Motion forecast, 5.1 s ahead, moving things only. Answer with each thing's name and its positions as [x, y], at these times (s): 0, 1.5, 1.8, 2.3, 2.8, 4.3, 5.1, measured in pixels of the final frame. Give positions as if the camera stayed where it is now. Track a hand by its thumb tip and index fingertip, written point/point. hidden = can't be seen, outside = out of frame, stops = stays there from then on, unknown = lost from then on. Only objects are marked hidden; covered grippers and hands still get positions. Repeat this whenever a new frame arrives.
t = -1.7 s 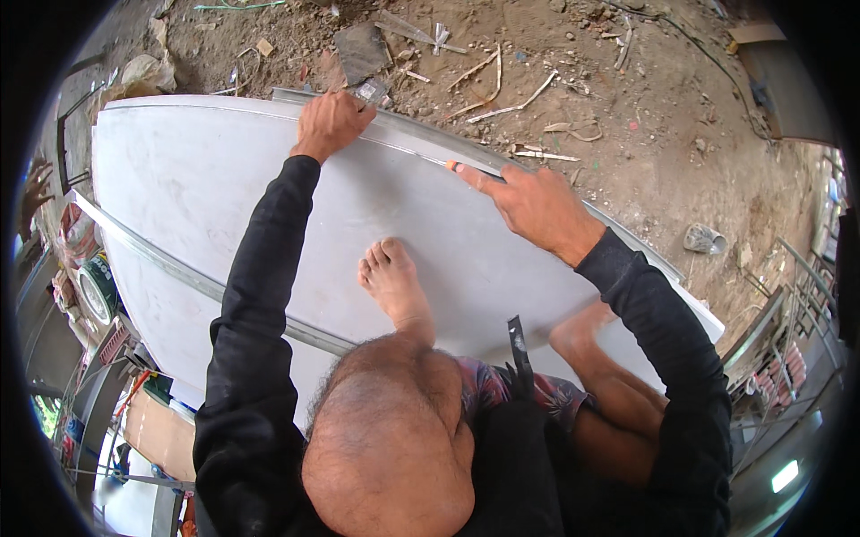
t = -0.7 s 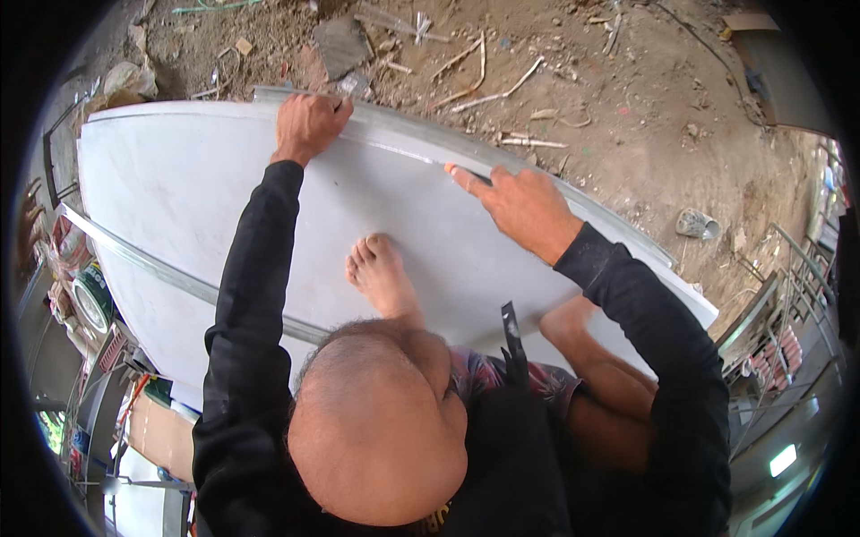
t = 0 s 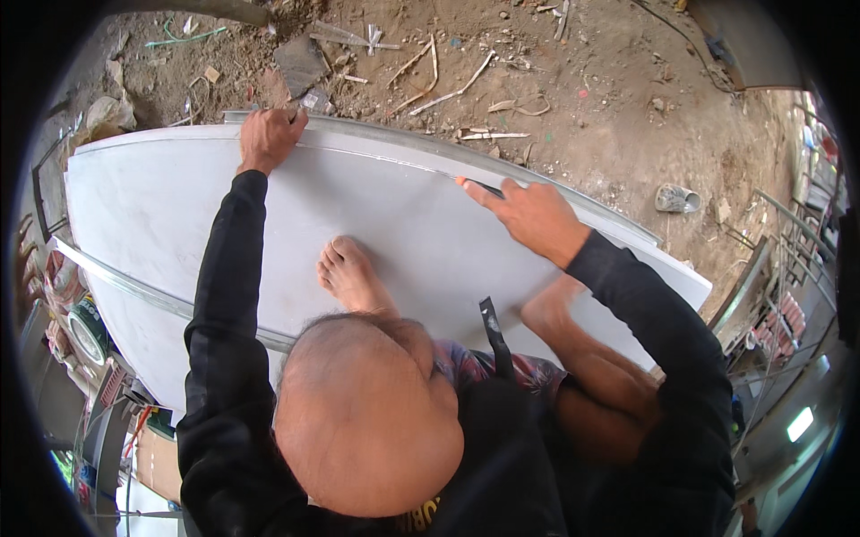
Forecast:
orange and black utility knife: [470, 184] hidden [504, 195] [516, 202] [531, 203] [581, 224] [538, 202]
left hand: [306, 113]/[290, 129] [345, 156]/[352, 142] [403, 127]/[389, 136] [421, 129]/[401, 150] [419, 127]/[397, 151] [413, 132]/[387, 145] [415, 130]/[395, 139]
right hand: [508, 203]/[469, 178] [436, 199]/[437, 193] [527, 210]/[510, 195] [549, 219]/[522, 199] [561, 227]/[534, 201] [610, 248]/[585, 228] [574, 228]/[547, 205]

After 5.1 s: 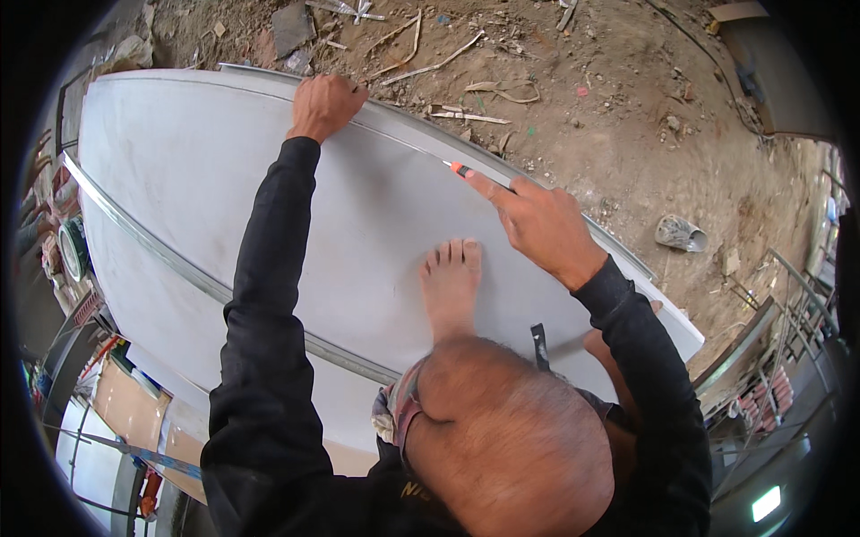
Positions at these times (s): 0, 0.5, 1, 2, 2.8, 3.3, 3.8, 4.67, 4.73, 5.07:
orange and black utility knife: [465, 172] [443, 160] [480, 186] [546, 221] hidden hidden [577, 240] [590, 258] [596, 263] [624, 278]
left hand: [364, 93]/[346, 102] [365, 93]/[346, 105] [361, 88]/[341, 102] [357, 86]/[339, 101] [443, 162]/[423, 151] [489, 186]/[481, 172] [516, 165]/[485, 182] [521, 171]/[496, 189] [518, 173]/[493, 191] [513, 167]/[487, 183]
right hand: [512, 212]/[475, 176] [489, 193]/[452, 162] [518, 220]/[491, 192] [572, 253]/[550, 220] [566, 259]/[570, 265] [569, 243]/[564, 241] [594, 258]/[582, 243] [610, 288]/[597, 258] [618, 295]/[605, 266] [644, 307]/[630, 281]

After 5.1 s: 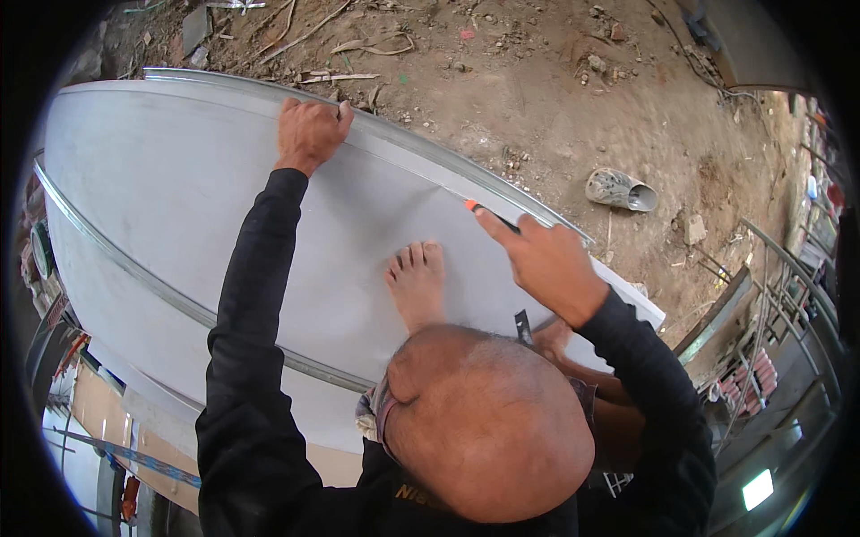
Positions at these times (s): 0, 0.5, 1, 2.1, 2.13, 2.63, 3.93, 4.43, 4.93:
orange and black utility knife: [480, 209] [440, 187] [430, 186] [476, 213] [479, 214] [514, 227] [528, 233] [537, 236] [559, 253]
left hand: [344, 107]/[324, 130] [346, 107]/[324, 125] [342, 106]/[323, 127] [344, 107]/[323, 128] [342, 108]/[322, 128] [339, 101]/[316, 121] [447, 184]/[437, 161] [446, 175]/[437, 153] [437, 184]/[429, 159]
right hand: [519, 249]/[488, 212] [483, 221]/[447, 188] [466, 216]/[443, 189] [510, 244]/[485, 213] [512, 248]/[488, 218] [544, 262]/[524, 231] [553, 250]/[530, 228] [564, 257]/[547, 234] [578, 278]/[563, 255]

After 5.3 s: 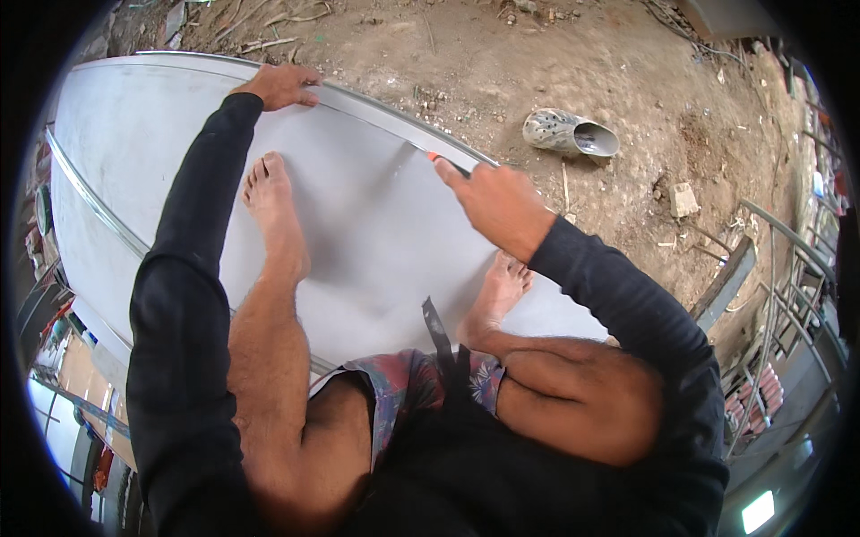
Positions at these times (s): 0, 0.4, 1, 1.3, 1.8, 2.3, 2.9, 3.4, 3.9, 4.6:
orange and black utility knife: [439, 160] [463, 175] [484, 185] [470, 177] [475, 180] [479, 172] [492, 184] [500, 195] [513, 194] [537, 218]
left hand: [314, 97]/[313, 79] [312, 96]/[310, 76] [313, 98]/[312, 79] [348, 123]/[342, 97] [420, 127]/[408, 121] [434, 107]/[406, 121] [435, 108]/[407, 124] [430, 110]/[398, 125] stops
right hand: [472, 191]/[442, 159] [492, 197]/[467, 167] [511, 221]/[485, 185] [491, 206]/[468, 175] [493, 207]/[480, 186] [512, 203]/[489, 169] [519, 212]/[501, 180] [527, 213]/[508, 184] [540, 219]/[522, 193] [564, 251]/[544, 217]

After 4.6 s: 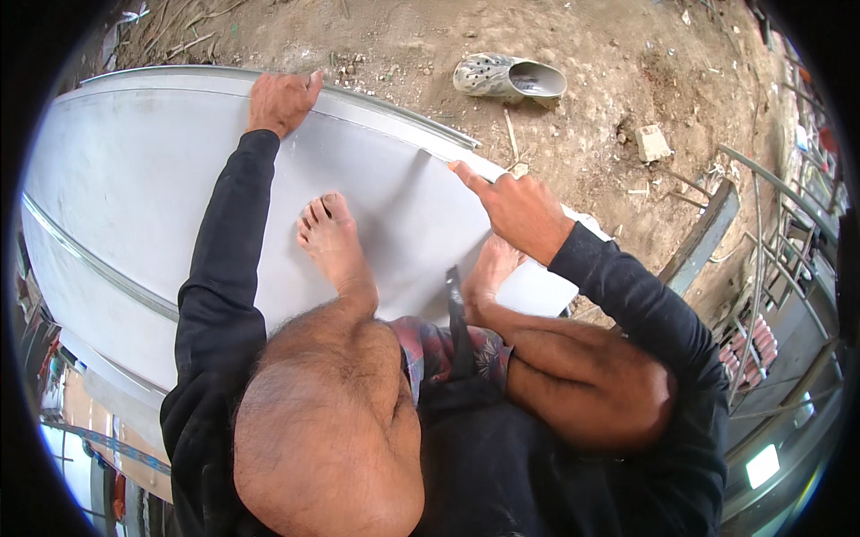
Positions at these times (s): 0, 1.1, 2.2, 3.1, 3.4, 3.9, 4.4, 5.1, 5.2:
orange and black utility knife: [454, 165] [476, 169] [480, 170] [518, 197] [532, 203] [540, 208] [552, 214] stops
left hand: [323, 75]/[297, 97] [318, 78]/[296, 97] [410, 114]/[383, 118] [407, 107]/[375, 123] stops
right hand: [493, 199]/[463, 164] [503, 190]/[481, 163] [508, 205]/[488, 176] [533, 224]/[516, 194] [549, 232]/[533, 203] [557, 238]/[540, 205] [565, 242]/[550, 212] stops

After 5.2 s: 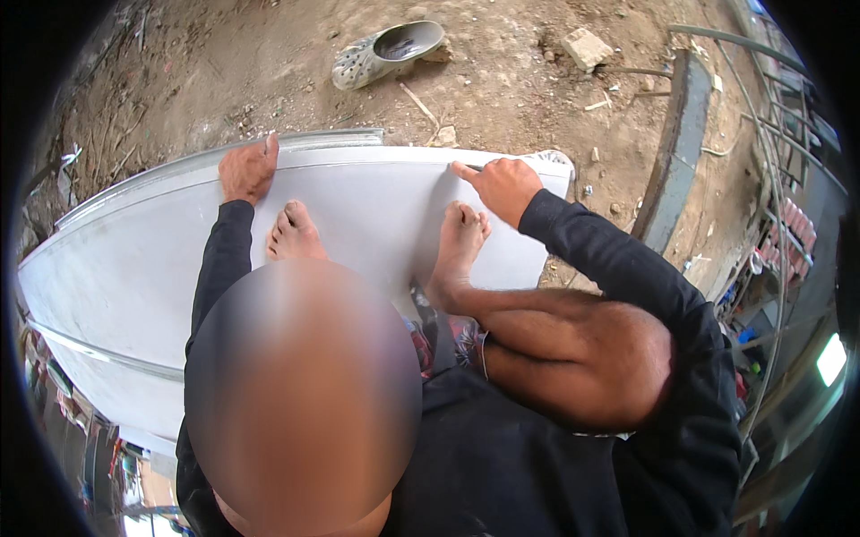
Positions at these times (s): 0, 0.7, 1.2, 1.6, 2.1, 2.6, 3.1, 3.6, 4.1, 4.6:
orange and black utility knife: [465, 166] [490, 174] [499, 174] [500, 170] [508, 170] [527, 171] [549, 182] [515, 169] [505, 164] [519, 168]
left hand: [273, 136]/[259, 159] [269, 139]/[255, 163] [269, 137]/[253, 162] [267, 136]/[252, 159] [266, 135]/[250, 159] [316, 161]/[297, 153] [400, 165]/[370, 168] [400, 147]/[366, 165] [393, 139]/[369, 158] [395, 137]/[372, 155]
right hand: [488, 190]/[458, 164] [518, 194]/[486, 170] [526, 196]/[497, 167] [519, 189]/[490, 165] [530, 189]/[501, 165] [547, 178]/[522, 164] [567, 203]/[552, 172] [535, 179]/[512, 162] [531, 172]/[501, 158] [543, 181]/[519, 166]

